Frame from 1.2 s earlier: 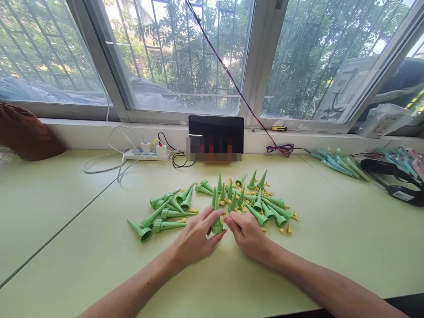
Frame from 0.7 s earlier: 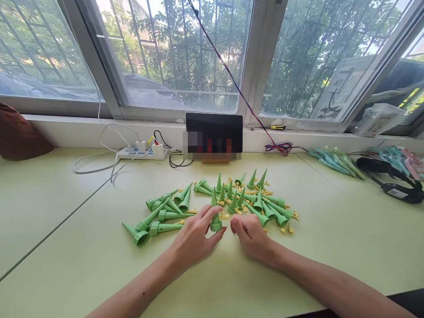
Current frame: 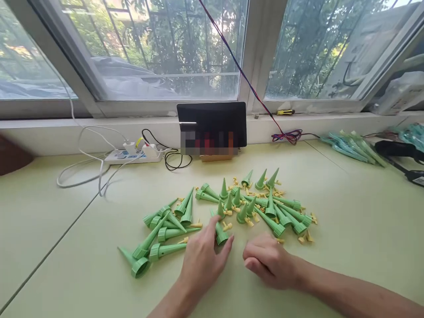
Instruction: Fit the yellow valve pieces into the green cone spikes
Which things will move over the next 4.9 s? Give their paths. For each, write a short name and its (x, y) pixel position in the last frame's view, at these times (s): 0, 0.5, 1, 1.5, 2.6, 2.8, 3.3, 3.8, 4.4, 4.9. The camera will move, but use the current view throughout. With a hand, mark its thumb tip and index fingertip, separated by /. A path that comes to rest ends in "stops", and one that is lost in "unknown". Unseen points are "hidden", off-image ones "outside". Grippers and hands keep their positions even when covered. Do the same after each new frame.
green cone spike: (260, 201) (260, 201) (260, 201) (260, 201) (260, 201) (260, 201) (261, 198) (261, 199) (259, 191) (274, 213)
left hand: (229, 236)/(222, 220) (225, 236)/(219, 223) (226, 233)/(228, 235) (229, 251)/(231, 264) (232, 260)/(228, 280) (232, 260)/(229, 281) (231, 255)/(225, 276) (233, 259)/(228, 276) (236, 264)/(230, 281) (235, 260)/(238, 263)
right hand: (251, 261)/(253, 270) (250, 260)/(259, 267) (245, 258)/(259, 262) (274, 185)/(273, 195) (258, 198)/(257, 197) (258, 197)/(256, 195) (257, 197)/(255, 193) (256, 200)/(254, 194) (263, 192)/(258, 188) (264, 212)/(264, 201)

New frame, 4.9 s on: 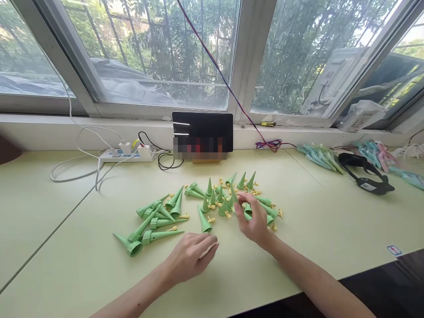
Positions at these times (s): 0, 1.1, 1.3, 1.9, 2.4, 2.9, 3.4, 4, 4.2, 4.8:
green cone spike: (244, 207) (214, 232) stops
left hand: (213, 245)/(216, 247) (209, 240)/(214, 221) (209, 239)/(213, 219) (210, 239)/(214, 224) (212, 240)/(218, 230) stops
right hand: (238, 206)/(237, 197) (209, 241)/(209, 230) (211, 238)/(210, 228) (215, 236)/(210, 232) (215, 240)/(211, 228) (245, 192)/(242, 190) (241, 198)/(238, 197) (240, 198)/(235, 196) stops

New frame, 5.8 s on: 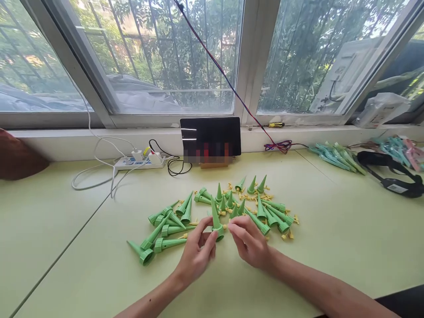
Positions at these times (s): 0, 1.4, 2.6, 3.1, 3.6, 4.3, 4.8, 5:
green cone spike: (217, 222) (217, 222) (220, 224) (217, 221) (218, 220) (220, 222) (223, 230) (222, 228)
left hand: (218, 231)/(217, 220) (218, 232)/(218, 220) (221, 234)/(221, 222) (219, 230)/(216, 220) (219, 230)/(217, 221) (218, 236)/(219, 224) (219, 238)/(227, 226) (218, 237)/(222, 225)
right hand: (236, 234)/(226, 227) (235, 230)/(226, 225) (236, 229)/(227, 230) (227, 233)/(222, 226) (226, 233)/(223, 228) (228, 235)/(227, 236) (230, 233)/(232, 242) (230, 232)/(226, 234)

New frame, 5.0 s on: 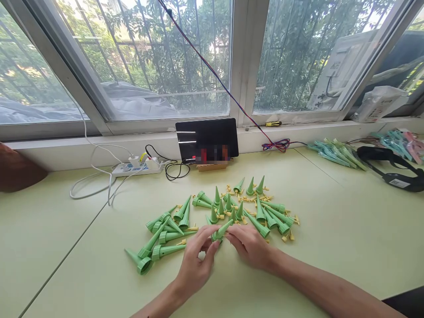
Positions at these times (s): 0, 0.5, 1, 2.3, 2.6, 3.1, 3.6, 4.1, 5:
right hand: (229, 237)/(225, 239) (229, 233)/(224, 231) (230, 235)/(227, 238) (227, 242)/(222, 235) (230, 240)/(228, 243) (229, 236)/(224, 230) (229, 237)/(220, 228) (230, 240)/(225, 241) (226, 240)/(221, 232)

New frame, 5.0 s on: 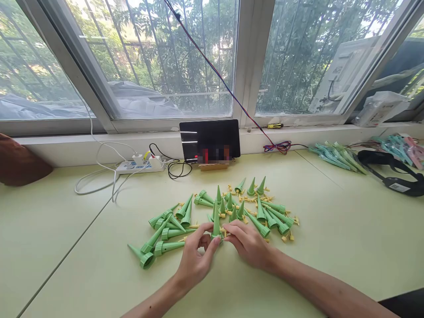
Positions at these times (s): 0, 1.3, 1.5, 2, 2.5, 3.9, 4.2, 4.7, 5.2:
right hand: (228, 237)/(222, 230) (232, 234)/(222, 227) (232, 235)/(224, 233) (230, 235)/(225, 231) (231, 239)/(225, 235) (234, 232)/(225, 226) (234, 234)/(228, 234) (233, 229)/(236, 242) (230, 234)/(226, 229)

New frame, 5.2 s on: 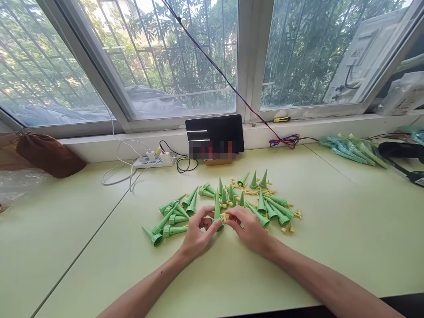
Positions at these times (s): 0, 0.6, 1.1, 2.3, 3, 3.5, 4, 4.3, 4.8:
green cone spike: (217, 212) (221, 218) (223, 218) (225, 220) (219, 212) (222, 219) (221, 214) (220, 212) (224, 216)
yellow valve piece: (225, 216) (228, 220) (228, 221) (226, 225) (225, 217) (228, 222) (226, 217) (226, 218) (227, 221)
left hand: (220, 220)/(217, 212) (223, 228)/(221, 217) (223, 228)/(224, 217) (220, 225)/(227, 216) (221, 222)/(218, 214) (224, 228)/(224, 217) (222, 223)/(221, 214) (221, 222)/(219, 214) (223, 227)/(224, 216)
right hand: (227, 221)/(224, 216) (232, 220)/(231, 226) (230, 215)/(232, 224) (227, 219)/(232, 231) (227, 221)/(226, 219) (229, 217)/(236, 232) (228, 215)/(228, 221) (227, 221)/(226, 224) (229, 223)/(229, 230)

